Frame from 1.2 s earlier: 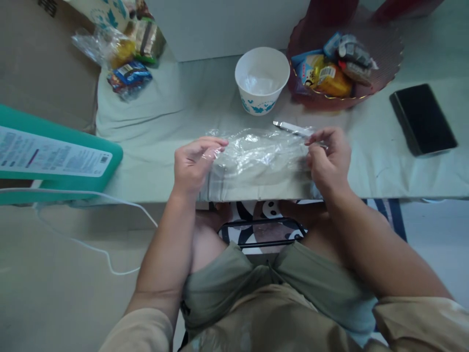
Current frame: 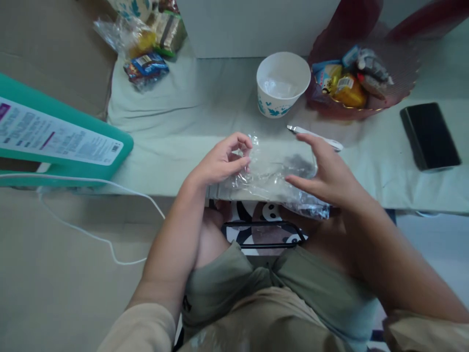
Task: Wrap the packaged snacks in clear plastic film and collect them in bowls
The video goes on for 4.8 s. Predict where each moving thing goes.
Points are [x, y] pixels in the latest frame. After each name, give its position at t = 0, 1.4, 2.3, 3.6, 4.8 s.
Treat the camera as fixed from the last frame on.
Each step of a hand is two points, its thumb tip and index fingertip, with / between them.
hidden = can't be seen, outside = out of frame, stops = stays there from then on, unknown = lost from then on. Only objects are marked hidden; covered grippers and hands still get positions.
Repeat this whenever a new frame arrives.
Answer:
clear plastic film: [271, 178] [282, 160] [265, 163] [280, 140] hidden
left hand: [254, 165]/[250, 150] [265, 160]/[272, 142] [262, 155]/[249, 119] [249, 131]/[238, 132] [239, 119]/[238, 129]
right hand: [283, 181]/[290, 139] [293, 149]/[296, 158] [274, 161]/[277, 144] [286, 153]/[295, 153] [262, 97]/[266, 84]

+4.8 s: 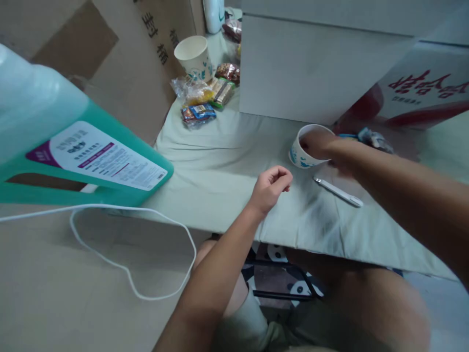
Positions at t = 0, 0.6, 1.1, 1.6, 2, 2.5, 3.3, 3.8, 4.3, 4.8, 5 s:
clear plastic film: [191, 90] [187, 90] [197, 116] [238, 164] [321, 181] [325, 198] [312, 189] [298, 174] [295, 173] [305, 187] [305, 194]
yellow snack packet: [200, 96] hidden hidden [241, 167] [320, 185] [332, 199] [314, 189] [299, 175] [295, 175] [306, 188] [306, 195]
blue and red snack packets: [199, 114] [199, 114] [209, 136] [239, 190] [246, 184] stops
clear plastic film: [199, 116] [199, 116] [209, 138] [239, 193] [246, 186] stops
green-edged cracker packet: [224, 94] [228, 98] [231, 100] [237, 140] [242, 144] stops
white utility knife: [339, 192] [339, 192] [339, 192] [339, 192] [339, 192] [339, 192] [339, 192] [339, 184] [319, 188] [341, 189] [350, 189]
left hand: [297, 176]/[290, 181] [290, 170]/[283, 180] [307, 201]/[301, 203] [336, 264]/[330, 261] [331, 211]/[318, 182] [337, 226]/[321, 180] [327, 197]/[313, 200] [312, 188]/[291, 171] [309, 184]/[289, 162] [309, 188]/[288, 178] [307, 194]/[290, 177]
right hand: [295, 150]/[305, 144] [185, 99]/[196, 91] [198, 130]/[205, 121] [244, 178]/[245, 160] [315, 203]/[334, 174] [357, 207]/[342, 171] [324, 196]/[317, 192] [341, 193]/[337, 193] [326, 199]/[323, 214] [348, 196]/[343, 196] [348, 199]/[345, 184]

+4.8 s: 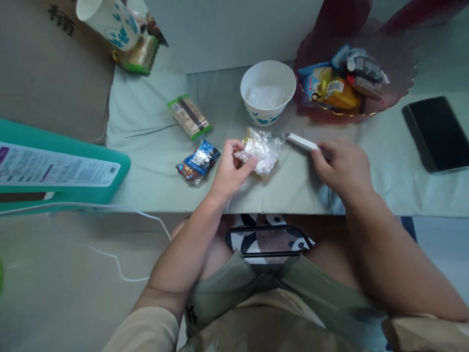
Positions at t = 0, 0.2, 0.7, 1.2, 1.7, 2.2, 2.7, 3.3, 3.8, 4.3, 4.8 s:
clear plastic film: [261, 152] [261, 159] [274, 163] [288, 166] [292, 175] [290, 184] [292, 180] [278, 173] [283, 173] [265, 220] [280, 168]
yellow snack packet: [259, 153] [260, 160] [274, 164] [286, 162] [284, 170] [286, 166] [290, 164] [310, 150] [345, 103] stops
white utility knife: [306, 144] [314, 142] [328, 148] stops
left hand: [253, 153]/[238, 145] [255, 159]/[237, 143] [262, 166]/[256, 164] [243, 158]/[239, 144] [269, 199]/[264, 199] [271, 161]/[261, 170] [270, 162]/[264, 170] [240, 147]/[239, 152] [241, 144]/[239, 154] [245, 171]/[243, 182] [247, 153]/[245, 151]
right hand: [314, 151]/[311, 151] [314, 154]/[311, 137] [293, 162]/[293, 165] [352, 150]/[337, 136] [294, 197]/[292, 200] [303, 177]/[294, 166] [301, 168]/[299, 141] [297, 165]/[292, 144] [336, 141]/[337, 115] [286, 177]/[283, 166] [305, 155]/[310, 149]

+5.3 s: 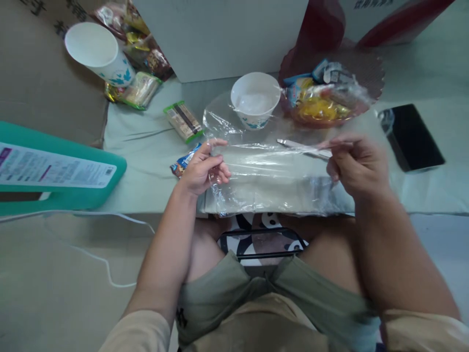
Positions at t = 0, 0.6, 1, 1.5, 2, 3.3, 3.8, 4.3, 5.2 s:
clear plastic film: [275, 152] [291, 161] [272, 169] [259, 186] [266, 149] [255, 174] [252, 181] [255, 176] [259, 165]
left hand: [226, 158]/[228, 148] [239, 159]/[231, 159] [231, 166]/[226, 144] [209, 145]/[233, 126] [253, 161]/[254, 151] [239, 166]/[238, 138] [240, 166]/[238, 139] [235, 164]/[224, 127] [242, 164]/[241, 158]
right hand: [326, 147]/[328, 147] [352, 141]/[346, 136] [329, 158]/[341, 131] [258, 190]/[264, 190] [275, 162]/[275, 156] unknown

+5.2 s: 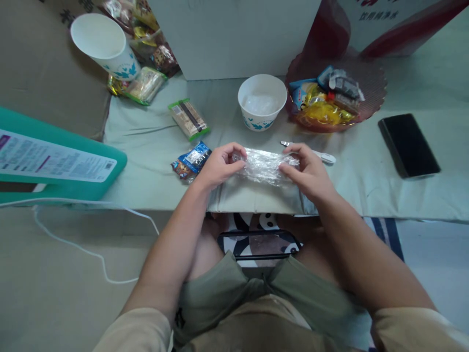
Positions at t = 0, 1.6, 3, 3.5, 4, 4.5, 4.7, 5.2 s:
clear plastic film: [264, 165] hidden [262, 97] stops
blue and red snack packets: [191, 161] hidden [242, 153] [249, 150] [251, 157] [260, 172] [261, 172] [258, 170]
clear plastic film: [191, 164] hidden [242, 156] [251, 151] [254, 159] [264, 172] [269, 172] [275, 172]
white utility knife: [311, 153] [311, 153] [304, 149] [267, 156] [298, 149] [306, 157] stops
left hand: [247, 164]/[246, 157] [264, 105]/[268, 100] [246, 162]/[240, 146] [249, 154]/[241, 142] [251, 157]/[238, 136] [259, 167]/[257, 170] [265, 172]/[260, 166] [257, 168]/[253, 170]
right hand: [280, 163]/[281, 155] [282, 147]/[275, 158] [302, 156]/[302, 150] [267, 164]/[268, 177] [300, 154]/[299, 156] [270, 173]/[266, 170] [285, 170]/[285, 173] [307, 171]/[296, 173]

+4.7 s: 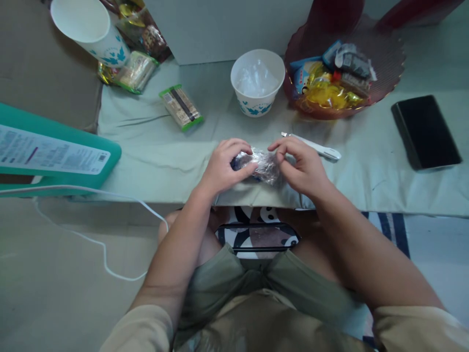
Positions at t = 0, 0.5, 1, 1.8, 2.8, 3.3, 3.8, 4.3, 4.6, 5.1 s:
blue and red snack packets: [254, 164] [252, 162] [253, 158] [259, 155] [244, 170] [244, 170] [244, 170] [243, 168] [243, 171] [248, 165]
clear plastic film: [260, 164] [268, 164] [262, 159] [270, 150] [239, 174] [241, 171] [243, 172] [249, 167] [252, 163] [248, 158]
left hand: [259, 165]/[254, 158] [250, 160]/[247, 162] [205, 126]/[208, 130] [228, 151]/[229, 158] [203, 141]/[202, 144] [207, 133]/[204, 140] [208, 144]/[204, 144] [222, 171]/[216, 136] [225, 168]/[210, 119] [210, 150]/[204, 113]
right hand: [280, 162]/[280, 166] [305, 163]/[293, 166] [308, 151]/[297, 139] [299, 125]/[295, 120] [254, 211]/[258, 214] [254, 207]/[250, 203] [284, 188]/[281, 179] [254, 188]/[234, 187] [253, 181]/[233, 159] [256, 171]/[247, 159]

